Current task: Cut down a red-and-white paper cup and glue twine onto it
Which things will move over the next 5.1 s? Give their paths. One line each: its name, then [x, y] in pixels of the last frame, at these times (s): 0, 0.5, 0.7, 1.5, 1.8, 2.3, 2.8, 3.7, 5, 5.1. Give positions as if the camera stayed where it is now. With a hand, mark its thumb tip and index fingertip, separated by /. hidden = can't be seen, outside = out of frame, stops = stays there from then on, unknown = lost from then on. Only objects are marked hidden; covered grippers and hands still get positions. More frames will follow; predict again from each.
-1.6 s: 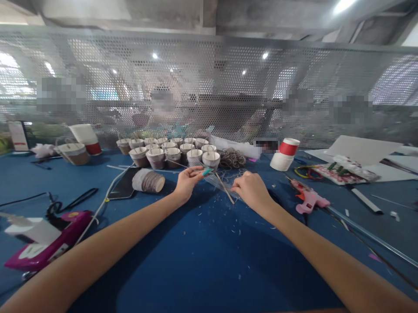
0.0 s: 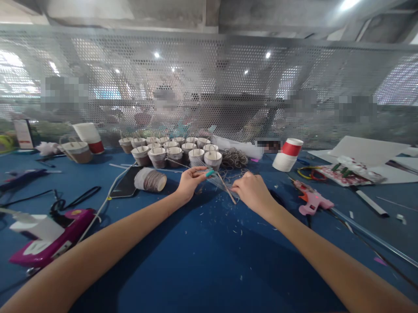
left hand: [209, 174]/[206, 169] [211, 176]/[208, 170] [211, 175]/[207, 170] [212, 177]/[209, 171] [211, 176]/[208, 170] [211, 177]/[208, 170] [214, 180]/[210, 172] [211, 173]/[211, 179] stops
right hand: [233, 187]/[235, 192] [231, 191]/[239, 193] [230, 189]/[233, 191] [233, 189]/[237, 191] [231, 189]/[232, 189] [233, 188]/[235, 192] [236, 184]/[237, 189] [240, 177]/[242, 183] [237, 181]/[239, 187] [237, 181]/[239, 187]

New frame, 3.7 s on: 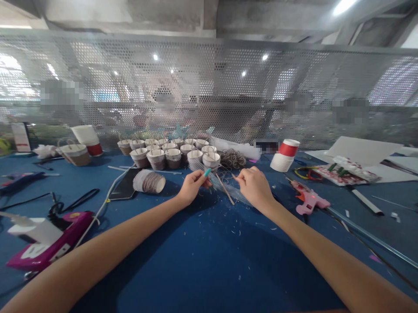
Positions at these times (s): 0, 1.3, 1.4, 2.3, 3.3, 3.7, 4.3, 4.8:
thin stem with teal tip: [205, 176] [209, 176] [206, 174] [209, 184] [208, 185] [209, 185] [209, 186] [212, 190]
left hand: [209, 174]/[209, 180] [211, 177]/[212, 179] [209, 176]/[210, 178] [212, 185]/[210, 190] [212, 189]/[209, 195] [212, 189]/[210, 194] [212, 188]/[210, 192] [215, 191]/[214, 194]
right hand: [238, 178]/[240, 183] [235, 182]/[237, 188] [235, 182]/[237, 188] [233, 187]/[230, 190] [234, 188]/[237, 189] [231, 190]/[239, 190] [231, 184]/[227, 189] [231, 187]/[230, 190]

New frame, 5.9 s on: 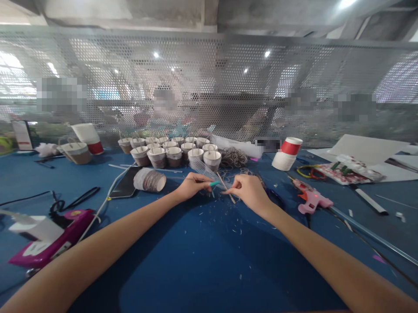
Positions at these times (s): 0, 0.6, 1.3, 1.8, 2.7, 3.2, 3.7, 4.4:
thin stem with teal tip: [210, 184] [209, 174] [211, 172] [210, 174] [211, 175] [211, 175] [209, 174] [211, 177]
left hand: [213, 184]/[215, 182] [214, 173]/[211, 177] [215, 172]/[213, 176] [214, 174]/[211, 182] [214, 177]/[212, 182] [215, 175]/[213, 182] [213, 174]/[212, 180] [215, 178]/[215, 181]
right hand: [226, 192]/[236, 193] [217, 191]/[222, 196] [216, 193]/[225, 195] [217, 195]/[228, 196] [224, 191]/[225, 198] [222, 192]/[228, 197] [223, 192]/[221, 194] [224, 193]/[233, 195]

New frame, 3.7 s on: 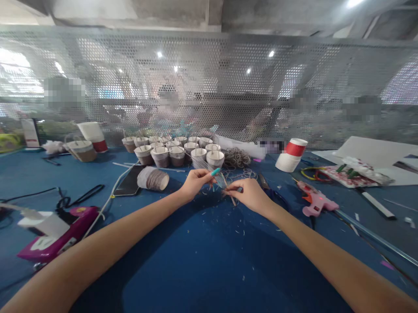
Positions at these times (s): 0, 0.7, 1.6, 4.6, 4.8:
pink hot glue gun: [317, 201] [317, 201] [317, 201] hidden [317, 184]
thin stem with teal tip: [212, 174] [214, 177] [210, 174] [214, 183] [216, 184]
left hand: [216, 174]/[215, 180] [219, 178]/[218, 181] [212, 173]/[194, 157] [216, 183]/[212, 170] [217, 184]/[213, 171]
right hand: [226, 192]/[224, 194] [227, 193]/[236, 195] [226, 189]/[230, 198] unknown

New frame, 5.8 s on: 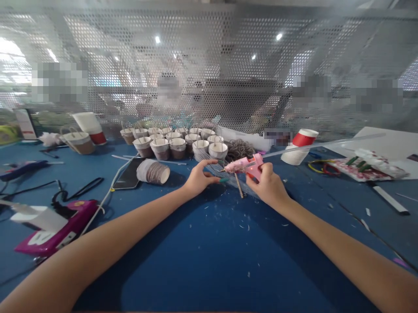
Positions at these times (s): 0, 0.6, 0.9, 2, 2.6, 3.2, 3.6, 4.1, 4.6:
pink hot glue gun: [248, 165] [246, 166] [246, 167] [248, 167] [249, 167] [252, 167] [291, 157] [338, 195] [353, 201]
sheer ribbon strip: [227, 177] [228, 178] [228, 179] [229, 180] [230, 180] [231, 180] [230, 181] [230, 180] [221, 172]
short wooden stick: [238, 184] [238, 184] [238, 184] [238, 184] [238, 184] [238, 184] [238, 184] [238, 184] [232, 178]
right hand: [248, 175]/[257, 171] [248, 176]/[256, 172] [248, 176]/[256, 172] [251, 178]/[258, 172] [253, 178]/[260, 173] [255, 177]/[262, 170] [284, 169]/[298, 163] [320, 186]/[347, 195] [230, 192]/[233, 188]

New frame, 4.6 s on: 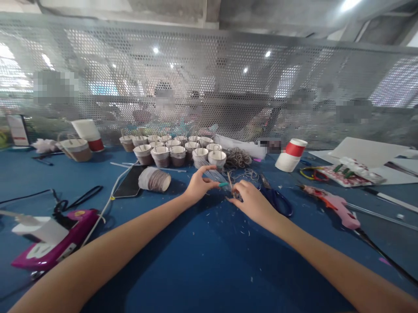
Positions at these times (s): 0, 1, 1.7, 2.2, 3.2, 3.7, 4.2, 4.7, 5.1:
thin stem with teal tip: [219, 184] [225, 184] [227, 188] [227, 188] [229, 192] stops
short wooden stick: [232, 185] [242, 191] stops
left hand: [221, 184]/[216, 168] [227, 184]/[221, 164] [229, 187]/[223, 168] [230, 189]/[224, 169] [229, 192]/[229, 171] stops
right hand: [230, 199]/[233, 195] [238, 199]/[240, 206] [238, 198]/[238, 202] [240, 197]/[243, 200] [243, 195]/[240, 199] [240, 196]/[244, 202] [241, 197]/[245, 202] [240, 197]/[248, 201] [240, 193]/[238, 199]

